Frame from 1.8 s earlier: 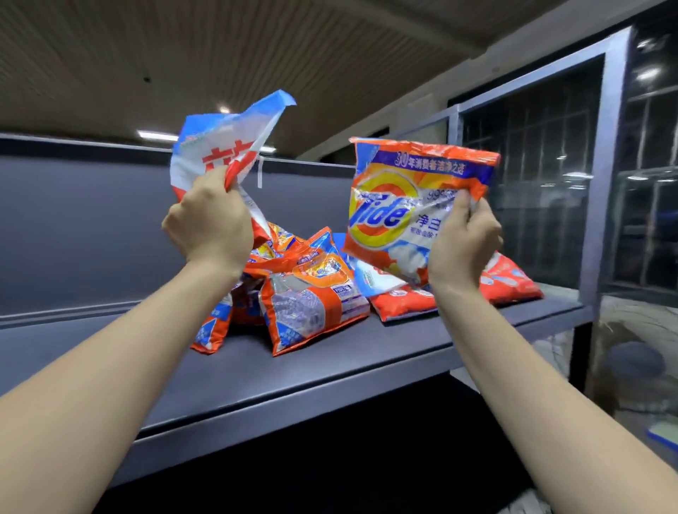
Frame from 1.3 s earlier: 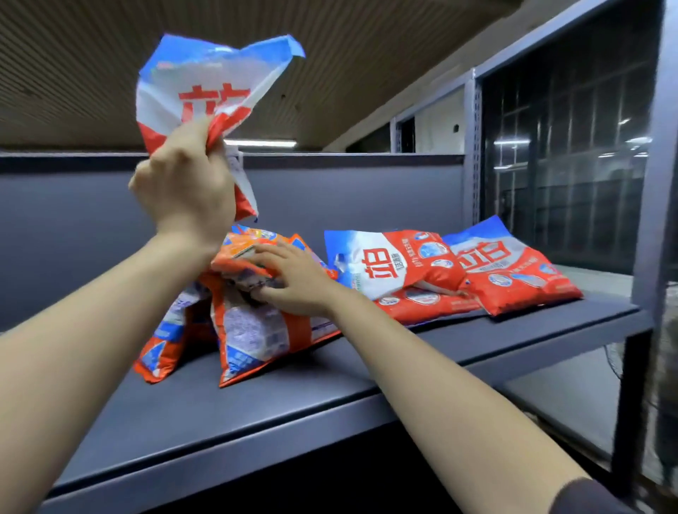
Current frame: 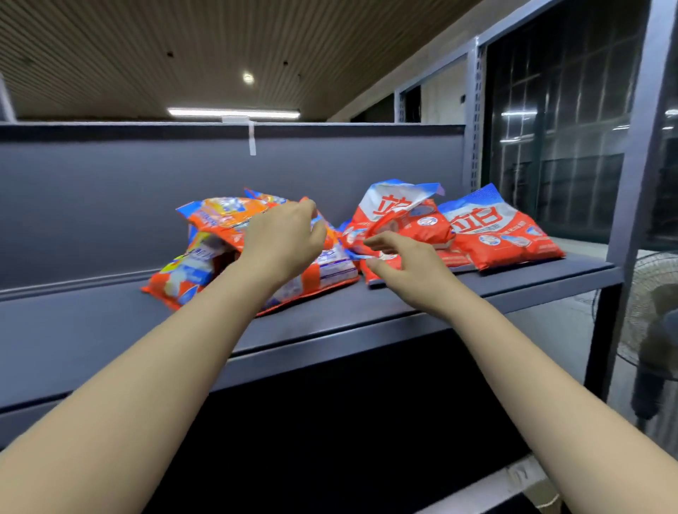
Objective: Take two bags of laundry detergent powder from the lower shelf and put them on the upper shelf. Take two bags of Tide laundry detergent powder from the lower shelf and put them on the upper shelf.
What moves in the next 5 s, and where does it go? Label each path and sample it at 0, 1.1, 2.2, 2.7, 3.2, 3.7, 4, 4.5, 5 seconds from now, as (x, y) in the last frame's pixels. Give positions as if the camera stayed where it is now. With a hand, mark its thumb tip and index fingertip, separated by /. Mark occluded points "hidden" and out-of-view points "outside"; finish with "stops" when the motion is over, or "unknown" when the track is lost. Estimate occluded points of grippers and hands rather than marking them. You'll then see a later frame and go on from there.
right hand: (369, 260)/(361, 245) outside outside outside outside outside outside unknown

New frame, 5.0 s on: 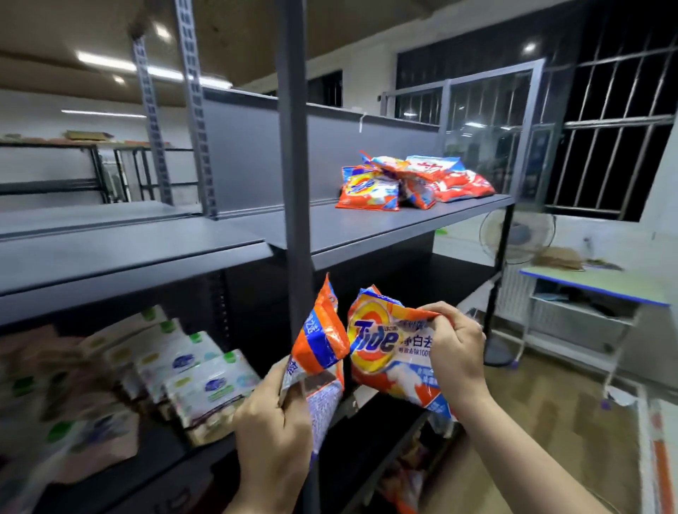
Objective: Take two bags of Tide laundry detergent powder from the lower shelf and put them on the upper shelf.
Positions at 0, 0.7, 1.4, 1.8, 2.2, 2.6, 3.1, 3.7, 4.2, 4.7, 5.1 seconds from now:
orange Tide detergent bag: (319, 360) (441, 196) (403, 104) (382, 164) (351, 165) (352, 166) (347, 175) stops
orange Tide detergent bag: (397, 350) (523, 255) (501, 198) (472, 161) (394, 156) (397, 158) stops
left hand: (300, 378)/(302, 358) (438, 195)/(447, 205) (410, 112)/(399, 117) (400, 162)/(392, 166) (386, 166)/(369, 169) (383, 169)/(367, 173) (397, 165)/(390, 170) (383, 229)/(373, 234) (345, 338)/(328, 347) (220, 467)/(189, 480) outside
right hand: (437, 321)/(409, 318) (564, 228)/(544, 223) (534, 176)/(520, 171) (500, 149)/(494, 141) (409, 167)/(400, 165) (415, 166)/(410, 155) (431, 167)/(426, 160) (419, 228)/(408, 217) (387, 313)/(367, 299) (294, 403)/(269, 389) (141, 457)/(108, 440)

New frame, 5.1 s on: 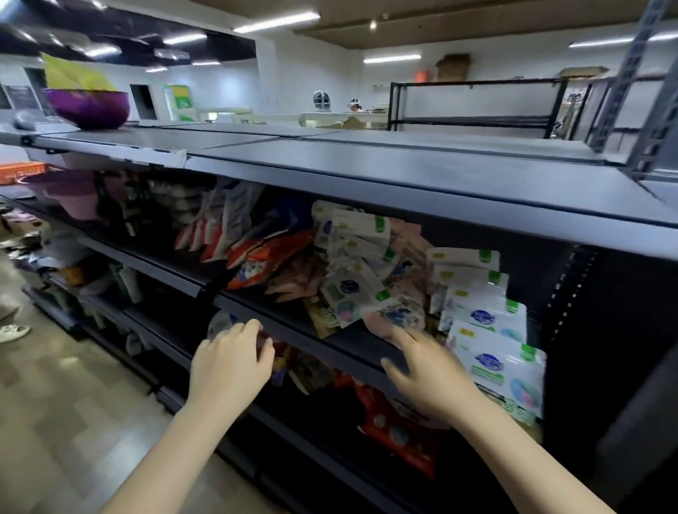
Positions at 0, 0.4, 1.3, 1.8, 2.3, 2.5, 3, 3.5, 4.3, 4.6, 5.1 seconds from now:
orange Tide detergent bag: hidden hidden hidden (261, 226) (248, 217) (274, 224) (324, 268) (502, 426) hidden hidden hidden
orange Tide detergent bag: (267, 261) (267, 261) (267, 261) (264, 263) (285, 248) (302, 252) (383, 324) hidden hidden hidden hidden
left hand: (271, 331)/(262, 321) (247, 284)/(241, 279) (269, 253)/(274, 247) (246, 224)/(254, 227) (231, 210)/(240, 219) (254, 236)/(250, 238) (305, 254)/(316, 261) (484, 379)/(457, 405) unknown
right hand: (379, 352)/(375, 322) (338, 307)/(339, 294) (261, 271)/(285, 261) (269, 253)/(284, 262) (289, 240)/(284, 244) (311, 239)/(295, 248) (371, 299)/(395, 325) unknown

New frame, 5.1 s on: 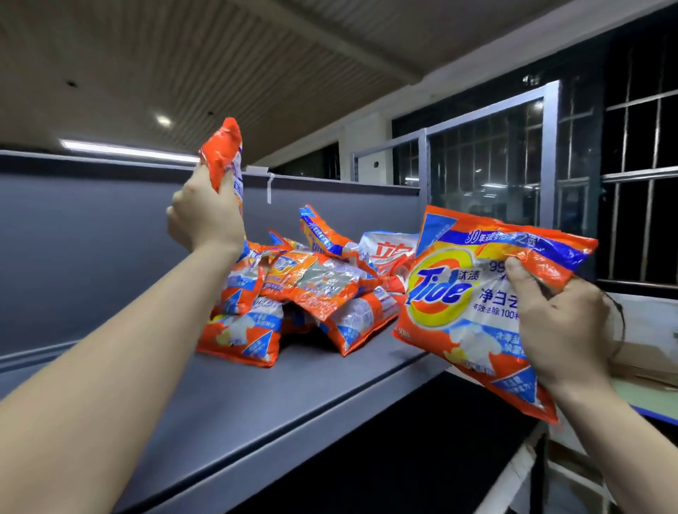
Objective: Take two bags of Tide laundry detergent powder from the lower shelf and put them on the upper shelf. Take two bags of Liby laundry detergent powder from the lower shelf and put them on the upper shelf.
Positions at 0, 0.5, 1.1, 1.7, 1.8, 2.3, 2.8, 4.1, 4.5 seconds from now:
orange Tide detergent bag: (226, 170) (279, 252) (274, 253) (269, 263) stops
orange Tide detergent bag: (482, 302) (419, 198) (315, 231) stops
left hand: (221, 165)/(209, 175) (324, 260)/(304, 239) (307, 258)/(279, 249) (269, 255)/(260, 262) (266, 264)/(258, 275) (167, 416)/(168, 431) unknown
right hand: (510, 260)/(509, 295) (431, 184)/(434, 189) (344, 248)/(329, 234) (369, 265)/(357, 244) (372, 275)/(360, 254) (352, 392)/(332, 354) outside unknown

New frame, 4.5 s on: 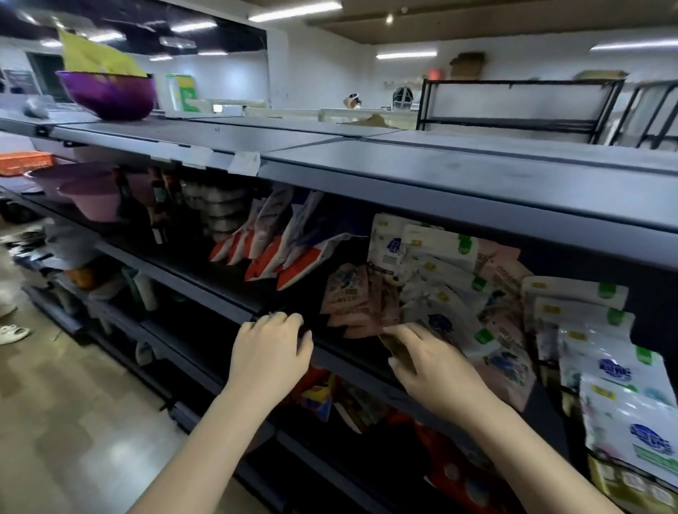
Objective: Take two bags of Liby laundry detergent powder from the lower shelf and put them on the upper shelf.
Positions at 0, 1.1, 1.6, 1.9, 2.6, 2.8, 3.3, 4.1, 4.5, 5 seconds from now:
red, white and blue Liby detergent bag: (284, 240) hidden hidden (276, 216) (365, 279) (433, 333) outside hidden hidden hidden
red, white and blue Liby detergent bag: (316, 258) (317, 253) (337, 257) (352, 259) (552, 373) outside hidden hidden hidden hidden
right hand: (386, 352)/(380, 323) (309, 254)/(318, 260) unknown

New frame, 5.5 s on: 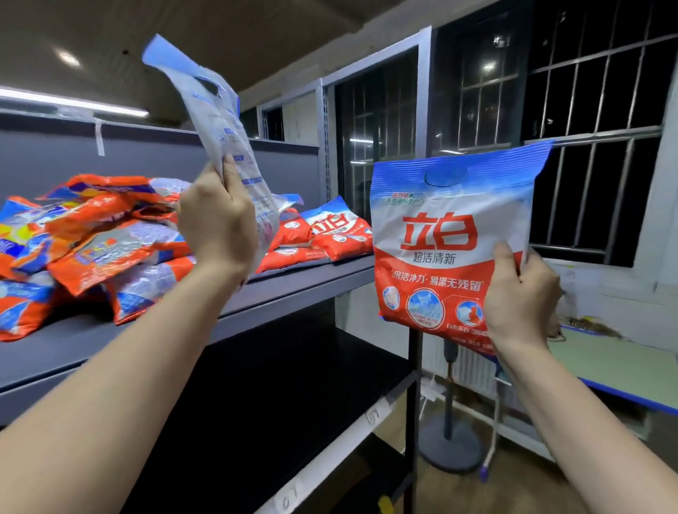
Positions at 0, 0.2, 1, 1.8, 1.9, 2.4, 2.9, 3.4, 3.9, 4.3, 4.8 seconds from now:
red, white and blue Liby detergent bag: (228, 154) (238, 126) (263, 195) (264, 202) (264, 203) (264, 203) (264, 203) hidden hidden hidden hidden
red, white and blue Liby detergent bag: (447, 249) (442, 236) (348, 153) (318, 216) (315, 212) (315, 212) (315, 212) hidden hidden hidden hidden
left hand: (215, 154)/(223, 184) (242, 128)/(235, 147) (274, 202)/(269, 203) (271, 218)/(258, 217) (269, 222)/(258, 222) (245, 294)/(224, 296) outside unknown
right hand: (505, 238)/(489, 264) (490, 226)/(479, 249) (371, 167)/(368, 167) (337, 227)/(327, 214) (337, 232)/(326, 219) (328, 288)/(311, 267) (237, 456)/(199, 428) outside unknown

